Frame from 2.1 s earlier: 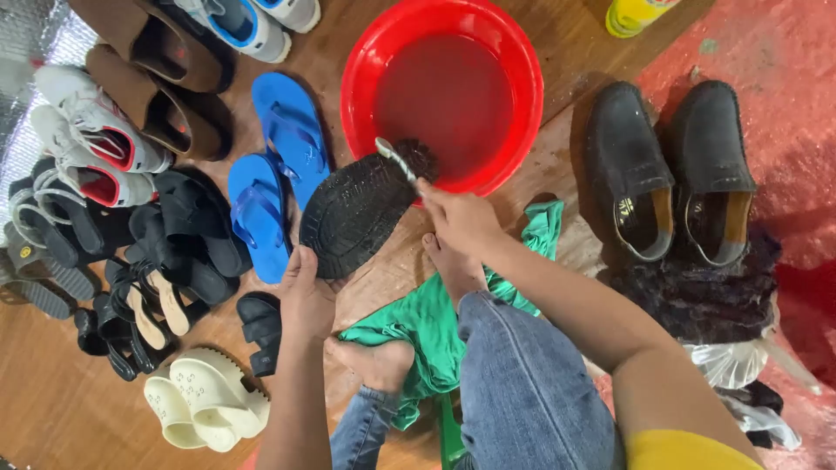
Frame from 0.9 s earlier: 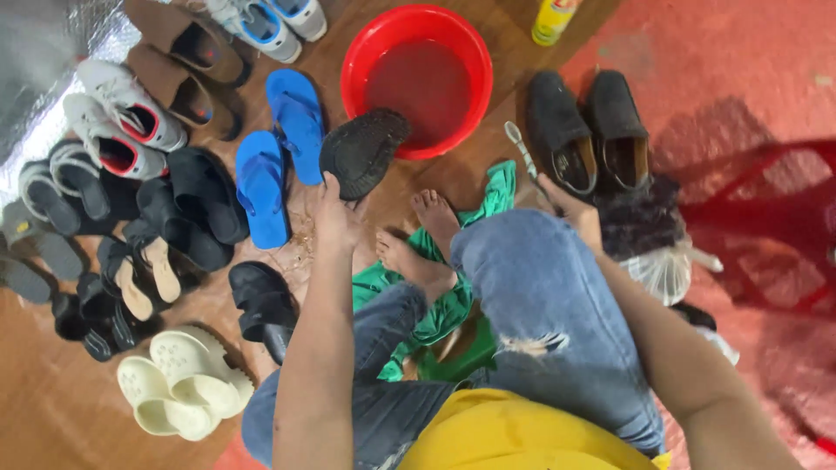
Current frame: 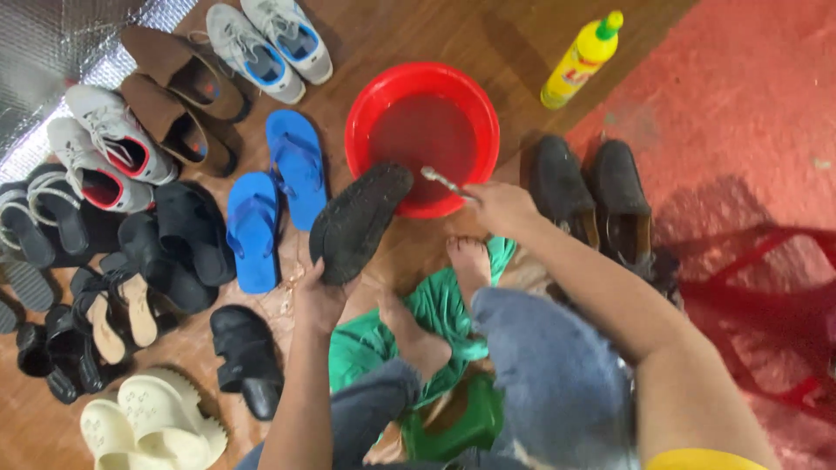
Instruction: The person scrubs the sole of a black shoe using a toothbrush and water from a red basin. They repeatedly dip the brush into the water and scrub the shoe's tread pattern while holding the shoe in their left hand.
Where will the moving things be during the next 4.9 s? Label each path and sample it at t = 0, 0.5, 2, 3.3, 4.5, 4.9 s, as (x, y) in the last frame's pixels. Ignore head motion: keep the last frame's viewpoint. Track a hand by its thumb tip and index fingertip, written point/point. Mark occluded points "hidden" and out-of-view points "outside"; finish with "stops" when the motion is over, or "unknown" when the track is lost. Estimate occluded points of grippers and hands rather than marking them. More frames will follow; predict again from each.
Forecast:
black slide sandal: (357, 223) (362, 226) (359, 234) stops
white toothbrush: (452, 187) (434, 170) (416, 219) (399, 206) (414, 197) (446, 172)
left hand: (322, 256)/(332, 243) (329, 273)/(341, 256) (319, 284)/(330, 271) (322, 279)/(329, 265) (303, 285)/(312, 274) (314, 285)/(323, 276)
right hand: (472, 200)/(463, 190) (446, 190)/(442, 184) (445, 238)/(429, 228) (427, 228)/(410, 218) (437, 213)/(423, 205) (468, 192)/(459, 189)

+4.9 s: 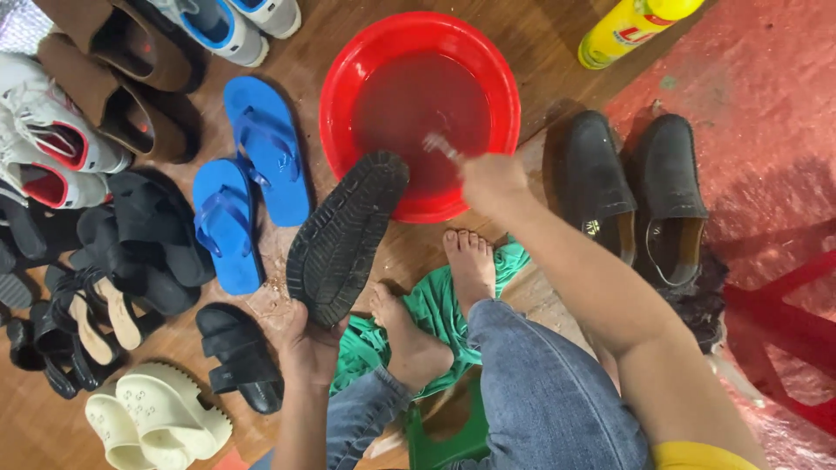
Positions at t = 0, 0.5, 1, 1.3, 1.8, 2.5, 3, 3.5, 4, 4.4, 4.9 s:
white toothbrush: (452, 154) (420, 194) (421, 185) (430, 185) (420, 177) (468, 146) (423, 209) (412, 215) (402, 208) (389, 209) (393, 204)
left hand: (299, 301)/(310, 285) (302, 299)/(315, 286) (299, 296)/(310, 287) (293, 295)/(305, 284) (286, 280)/(296, 274) (291, 294)/(300, 276) (301, 295)/(310, 284) (303, 294)/(312, 283) (299, 295)/(309, 284) (300, 293)/(309, 283) (297, 290)/(303, 280)
right hand: (478, 181)/(467, 173) (451, 228)/(436, 207) (446, 211)/(433, 195) (456, 209)/(450, 206) (443, 193)/(431, 188) (489, 173)/(478, 158) (439, 238)/(447, 247) (436, 248)/(425, 235) (431, 237)/(419, 220) (416, 230)/(397, 213) (421, 229)/(407, 214)

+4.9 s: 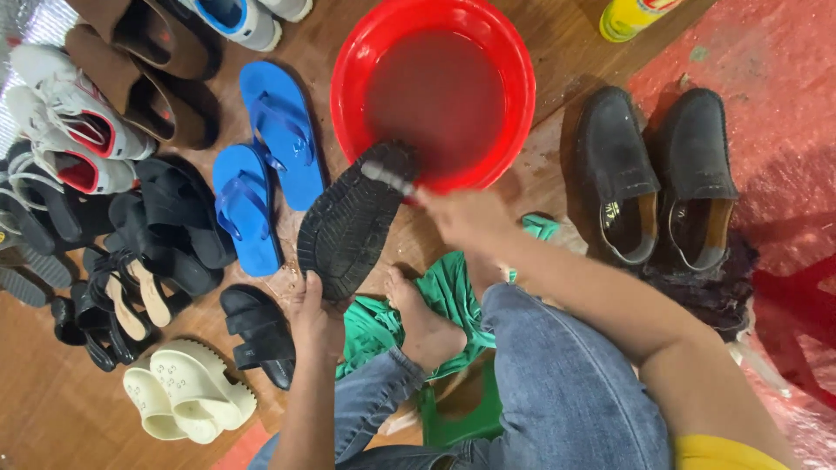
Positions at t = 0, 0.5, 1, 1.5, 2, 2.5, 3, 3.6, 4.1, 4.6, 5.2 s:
white toothbrush: (402, 185) (401, 175) (396, 174) (402, 170) (428, 170) (434, 173) (431, 207) (439, 185) (423, 200) (416, 205) (439, 187)
right hand: (431, 210)/(417, 195) (431, 201)/(414, 185) (421, 196)/(411, 185) (431, 194)/(416, 179) (455, 201)/(446, 189) (461, 207)/(451, 189) (466, 237)/(452, 221) (466, 220)/(459, 216) (446, 223)/(453, 230) (443, 247)/(449, 249) (464, 219)/(468, 224)

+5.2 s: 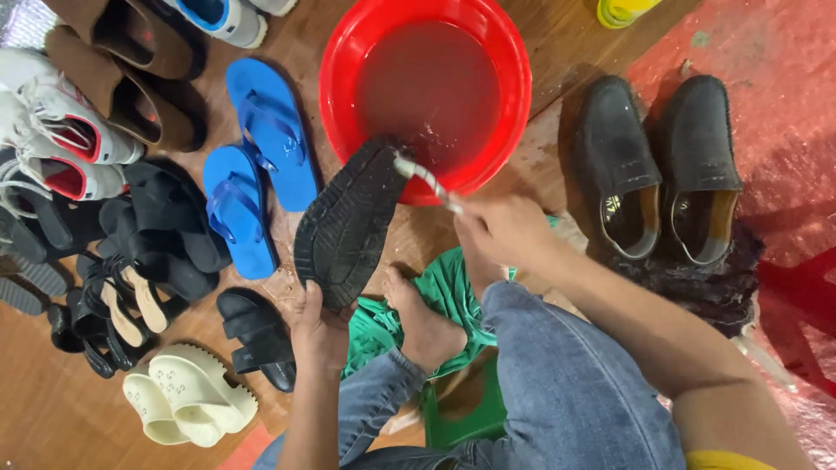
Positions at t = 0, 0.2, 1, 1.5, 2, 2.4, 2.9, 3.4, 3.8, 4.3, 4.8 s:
white toothbrush: (434, 185) (448, 190) (423, 189) (418, 191) (396, 195) (396, 186) (470, 99) (412, 177) (377, 207) (378, 203) (367, 229)
right hand: (460, 218)/(465, 223) (469, 216)/(464, 211) (454, 214)/(432, 195) (446, 213)/(429, 194) (433, 221)/(414, 204) (434, 213)/(418, 197) (493, 127)/(489, 128) (442, 204)/(427, 195) (419, 227)/(397, 214) (417, 227)/(404, 214) (413, 252)/(423, 249)

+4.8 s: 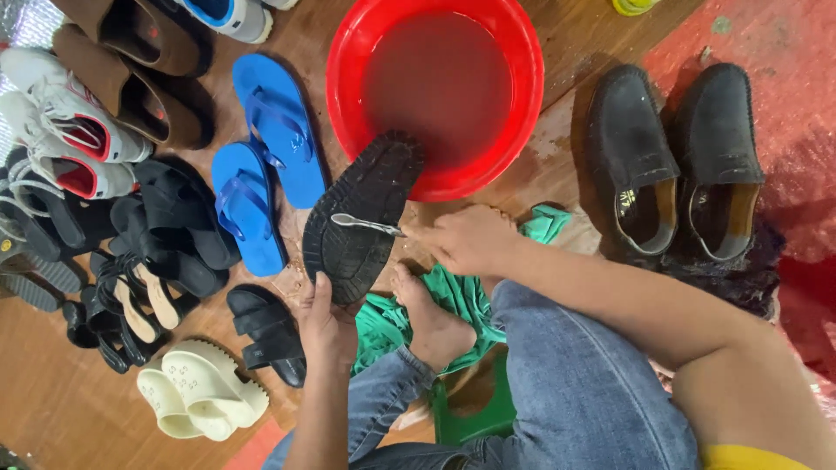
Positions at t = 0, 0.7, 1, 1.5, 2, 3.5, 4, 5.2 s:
white toothbrush: (375, 226) (405, 164) (400, 179) (430, 151) (426, 160) (436, 162) (433, 161) (395, 191)
right hand: (422, 248)/(432, 245) (440, 191)/(425, 177) (437, 207)/(422, 194) (460, 179)/(458, 178) (458, 186)/(443, 175) (465, 199)/(457, 181) (462, 191)/(458, 183) (427, 220)/(413, 210)

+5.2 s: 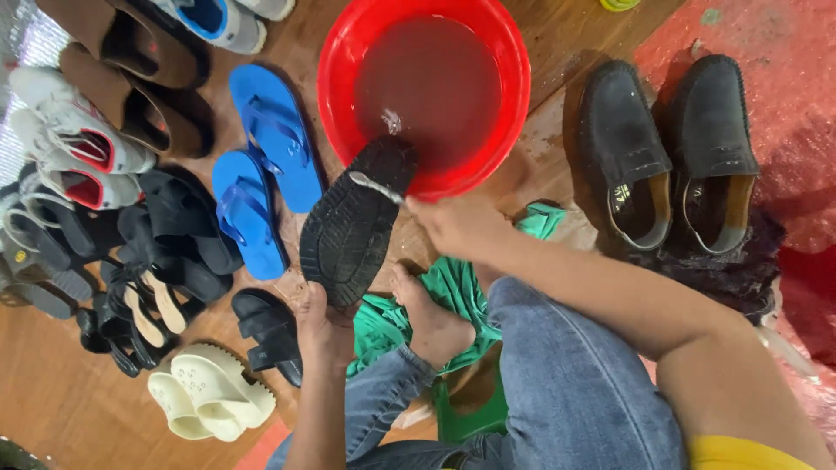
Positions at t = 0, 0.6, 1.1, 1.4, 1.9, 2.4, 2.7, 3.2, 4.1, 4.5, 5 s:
white toothbrush: (388, 192) (434, 169) (423, 160) (434, 181) (434, 183) (426, 177) (422, 192) (418, 216) (451, 134) (415, 202) (410, 203)
right hand: (421, 220)/(407, 210) (461, 187)/(441, 181) (446, 197)/(454, 193) (457, 208)/(460, 210) (455, 212)/(463, 217) (443, 202)/(452, 211) (443, 219)/(456, 227) (465, 248)/(448, 222) (468, 193)/(472, 152) (463, 224)/(439, 210) (453, 232)/(432, 213)

